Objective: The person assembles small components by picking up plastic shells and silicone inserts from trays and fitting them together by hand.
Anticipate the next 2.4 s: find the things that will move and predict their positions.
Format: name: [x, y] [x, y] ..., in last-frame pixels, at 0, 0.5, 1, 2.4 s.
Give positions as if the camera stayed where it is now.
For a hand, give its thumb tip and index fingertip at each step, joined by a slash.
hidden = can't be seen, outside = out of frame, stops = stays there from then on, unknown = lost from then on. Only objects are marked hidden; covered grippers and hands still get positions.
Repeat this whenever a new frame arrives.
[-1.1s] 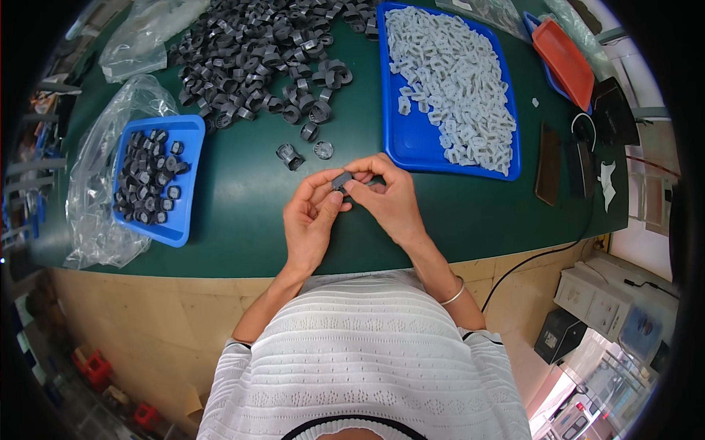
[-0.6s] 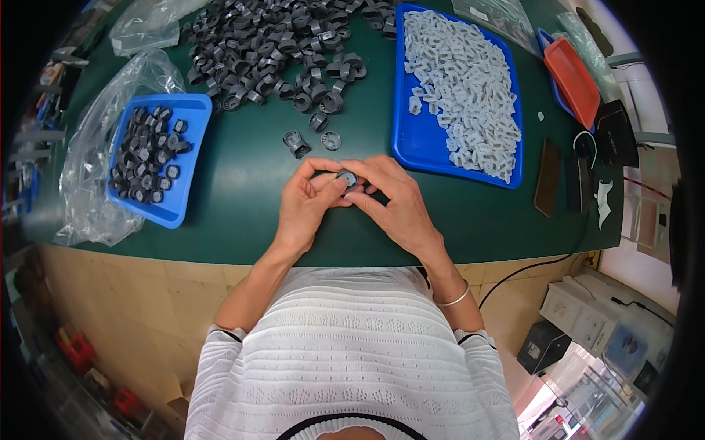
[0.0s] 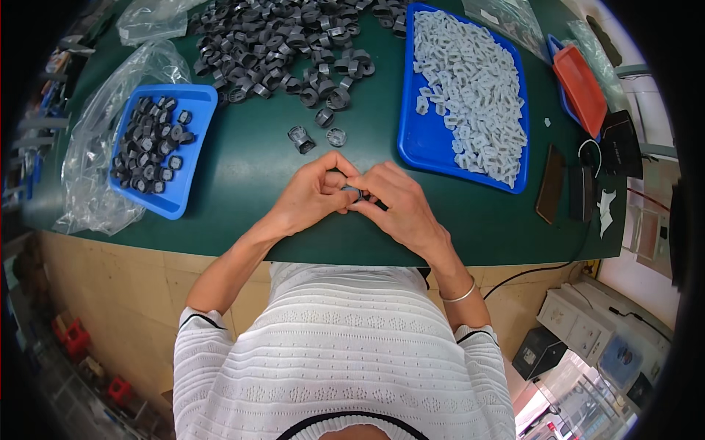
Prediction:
dark gray plastic shell with insert: [352, 192] [360, 186] [360, 179] [354, 186]
left hand: [355, 194]/[356, 180] [352, 183]/[355, 181] [348, 178]/[354, 184] [345, 187]/[349, 172]
right hand: [357, 207]/[352, 183] [363, 193]/[363, 183] [364, 182]/[365, 170] [354, 203]/[357, 177]

